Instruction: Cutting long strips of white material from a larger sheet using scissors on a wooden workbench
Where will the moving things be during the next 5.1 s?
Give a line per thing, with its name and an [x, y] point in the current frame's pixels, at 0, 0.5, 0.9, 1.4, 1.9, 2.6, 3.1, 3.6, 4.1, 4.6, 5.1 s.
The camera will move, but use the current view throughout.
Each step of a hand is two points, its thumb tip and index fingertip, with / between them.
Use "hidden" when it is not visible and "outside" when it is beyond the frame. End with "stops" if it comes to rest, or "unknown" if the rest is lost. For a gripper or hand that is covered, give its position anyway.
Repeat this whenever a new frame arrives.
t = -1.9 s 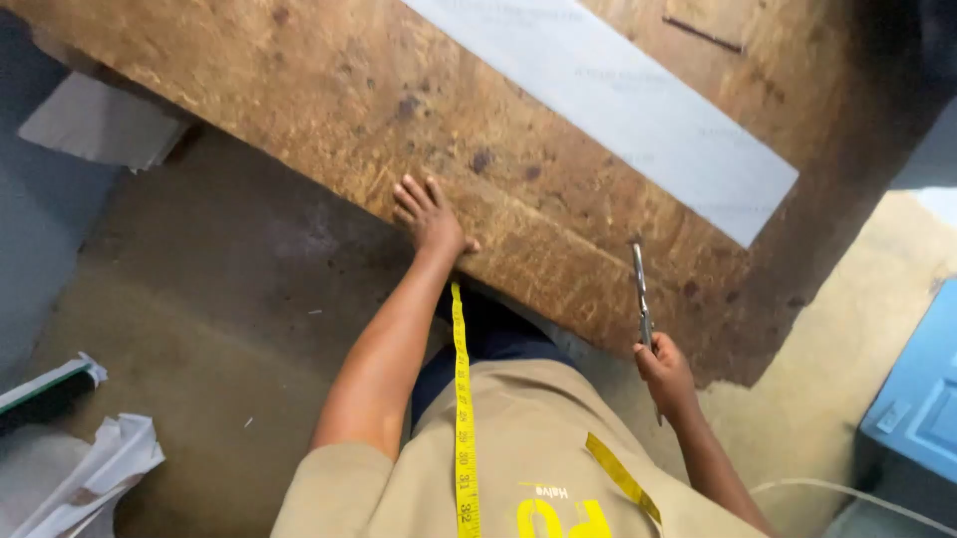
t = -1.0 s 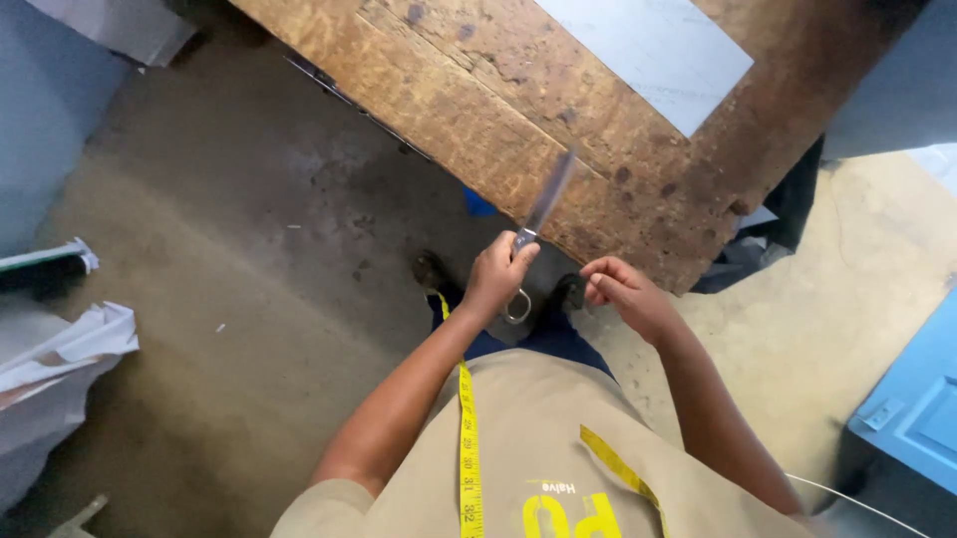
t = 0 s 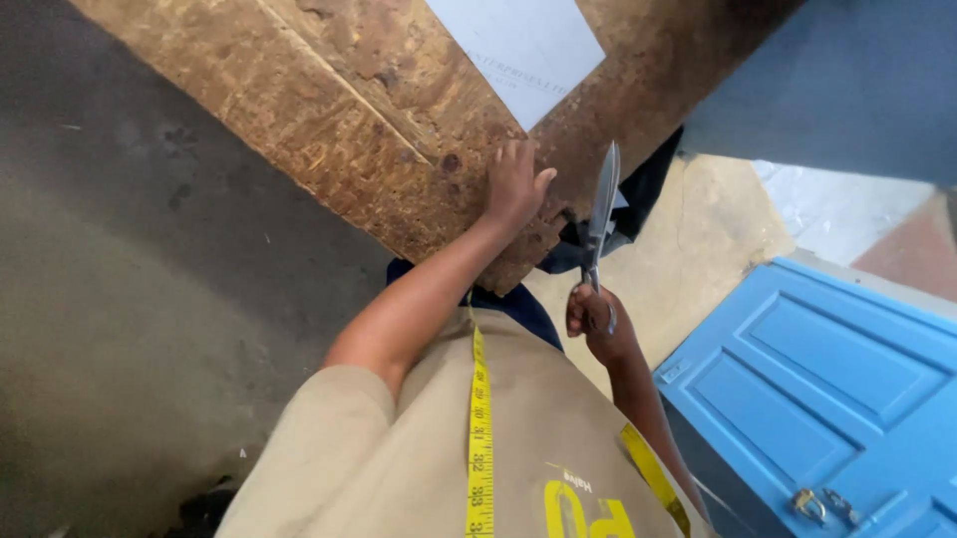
large metal scissors: [595, 244] [631, 250] [661, 220] [594, 188] [584, 182] [580, 179] [578, 179] [572, 179] [561, 157] [550, 142] [543, 126]
long white sheet of material: [519, 45] [519, 45] [498, 23] [518, 54] [523, 64] [533, 78] [535, 78] [535, 77] [534, 76] [531, 73] [532, 66]
left hand: [554, 172]/[537, 149] [543, 119]/[539, 116] [527, 112]/[525, 117] [530, 136]/[514, 135] [523, 145]/[521, 148] [528, 149]/[531, 154] stops
right hand: [577, 286]/[573, 307] [642, 290]/[649, 296] [673, 259]/[682, 269] [605, 226]/[608, 228] [596, 220]/[604, 217] [583, 218]/[597, 217] [581, 219]/[600, 221] [578, 222]/[601, 225] [562, 198]/[581, 202] [549, 188]/[571, 189] [544, 175]/[568, 179]

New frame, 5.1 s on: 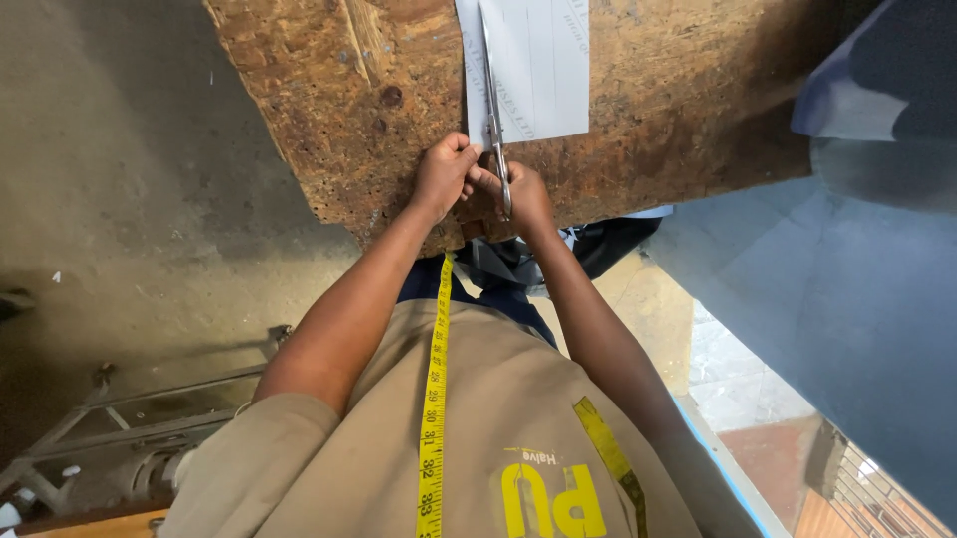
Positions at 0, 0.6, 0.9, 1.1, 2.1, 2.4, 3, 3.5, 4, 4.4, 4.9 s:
large metal scissors: [495, 123] [493, 85] [488, 48] [486, 46] outside outside outside outside outside [541, 263] [524, 213]
long white sheet of material: [526, 63] [528, 35] [527, 24] [527, 21] outside outside outside outside outside [528, 27] [526, 57]
left hand: [478, 148]/[477, 151] [476, 151]/[480, 156] [478, 154]/[479, 158] [478, 154]/[480, 158] [479, 158]/[481, 165] [479, 158]/[481, 166] [481, 162]/[481, 167] [481, 166]/[482, 173] [481, 157]/[483, 164] [454, 166]/[458, 165] [489, 150]/[491, 153]
right hand: [468, 171]/[491, 192] [470, 133]/[491, 154] [461, 90]/[488, 117] [458, 90]/[487, 118] [446, 6]/[482, 39] [446, 6]/[479, 34] outside outside outside/[483, 28] [537, 304]/[539, 336] [507, 256]/[521, 270]

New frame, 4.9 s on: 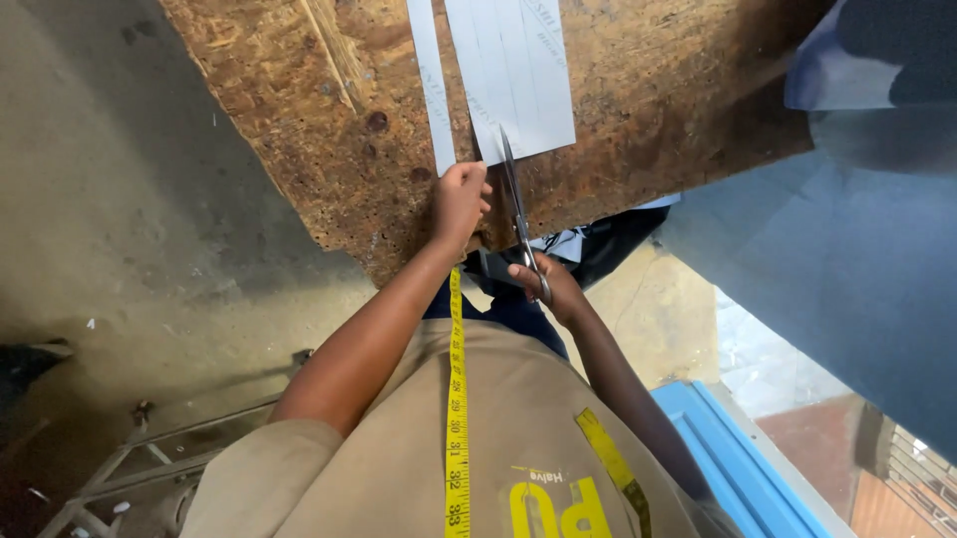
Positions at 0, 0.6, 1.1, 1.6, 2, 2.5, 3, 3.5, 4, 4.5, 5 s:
large metal scissors: [520, 224] [519, 227] [515, 198] [511, 182] [508, 165] [503, 134] [496, 103] [493, 88] [488, 58] [481, 18] outside
long white sheet of material: [505, 72] [506, 76] [504, 76] [505, 76] [507, 76] [506, 66] [504, 53] [504, 36] [502, 21] [498, 1] outside
left hand: [479, 166]/[482, 168] [489, 162]/[495, 170] [490, 165]/[494, 177] [490, 166]/[494, 177] [490, 168]/[492, 178] [493, 174]/[488, 181] [489, 173]/[490, 179] [489, 175]/[493, 180] [491, 176]/[493, 183] stops
right hand: [507, 268]/[524, 280] [503, 271]/[521, 282] [496, 241]/[515, 249] [490, 229]/[514, 241] [487, 213]/[510, 225] [484, 175]/[506, 192] [478, 149]/[501, 168] [472, 140]/[496, 157] [466, 109]/[495, 126] [459, 72]/[488, 90] [442, 19]/[478, 45]

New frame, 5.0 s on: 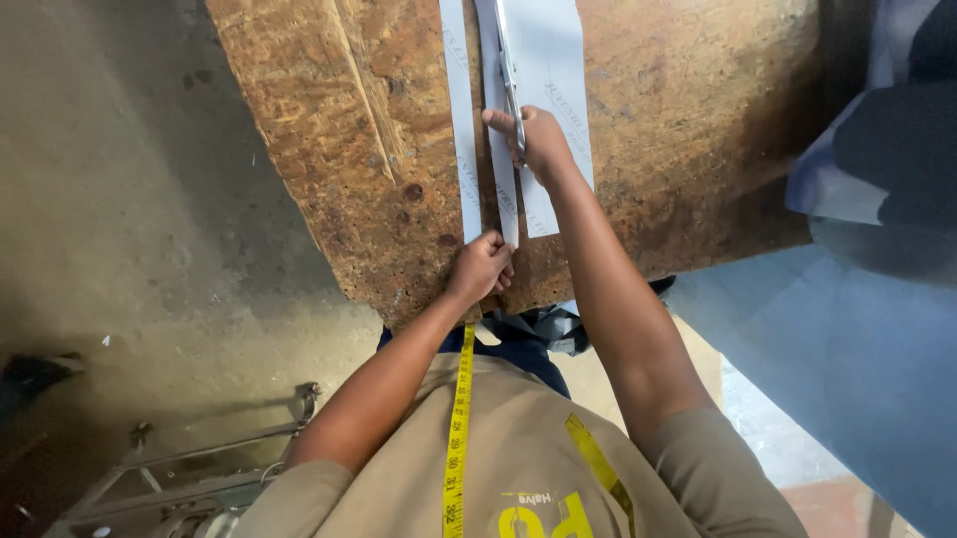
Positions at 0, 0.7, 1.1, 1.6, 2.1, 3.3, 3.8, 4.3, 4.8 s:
large metal scissors: [508, 72] [500, 31] [501, 22] outside outside outside outside [586, 331] [573, 305]
long white sheet of material: [531, 87] [528, 60] [530, 46] [523, 24] [519, 1] outside [523, 12] [540, 144] [545, 166]
left hand: [511, 246]/[512, 254] [514, 249]/[511, 261] [514, 250]/[510, 263] [514, 251]/[508, 265] [515, 255]/[509, 268] [517, 259]/[509, 271] [514, 250]/[514, 259] [478, 249]/[480, 248] [526, 249]/[523, 226]
right hand: [480, 111]/[510, 133] [471, 70]/[514, 87] [468, 60]/[494, 74] [463, 35]/[505, 54] [463, 0]/[491, 16] outside [490, 49]/[508, 88] [588, 384]/[595, 391] [565, 352]/[574, 362]

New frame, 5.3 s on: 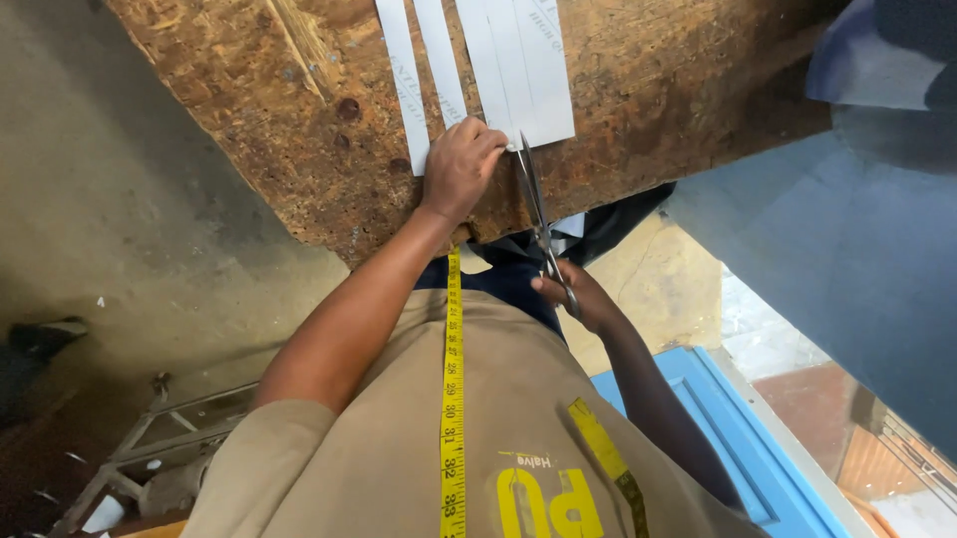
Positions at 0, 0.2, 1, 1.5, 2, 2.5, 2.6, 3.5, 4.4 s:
large metal scissors: [543, 233] [535, 221] [533, 224] [528, 188] [523, 171] [519, 152] [520, 146] [503, 78] [491, 31]
long white sheet of material: [501, 67] [499, 68] [496, 64] [495, 64] [491, 51] [489, 46] [487, 41] [480, 22] outside
left hand: [503, 149]/[502, 146] [499, 149]/[494, 136] [504, 150]/[507, 163] [504, 153]/[502, 169] [503, 159]/[500, 171] [500, 161]/[498, 166] [498, 164]/[497, 167] [495, 166]/[496, 174] [491, 170]/[499, 171]
right hand: [532, 283]/[543, 289] [517, 266]/[535, 272] [521, 269]/[536, 276] [509, 236]/[531, 244] [503, 225]/[528, 236] [496, 206]/[521, 220] [497, 200]/[522, 212] [480, 132]/[508, 149] [470, 91]/[500, 108]

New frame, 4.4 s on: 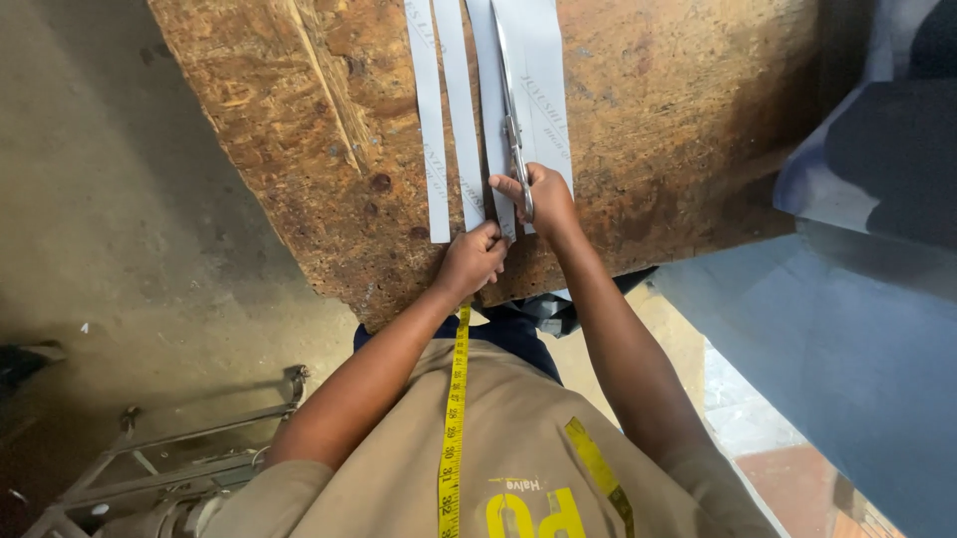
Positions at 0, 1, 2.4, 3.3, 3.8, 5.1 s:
large metal scissors: [513, 131] [505, 57] outside outside outside outside
long white sheet of material: [499, 93] [490, 52] [483, 19] outside outside outside
left hand: [502, 242]/[508, 244] [504, 245]/[507, 251] [510, 247]/[499, 259] [508, 251]/[506, 259] [510, 254]/[506, 261] [513, 253]/[496, 262]
right hand: [490, 177]/[515, 192] [472, 106]/[505, 128] [455, 4]/[506, 3] outside outside outside

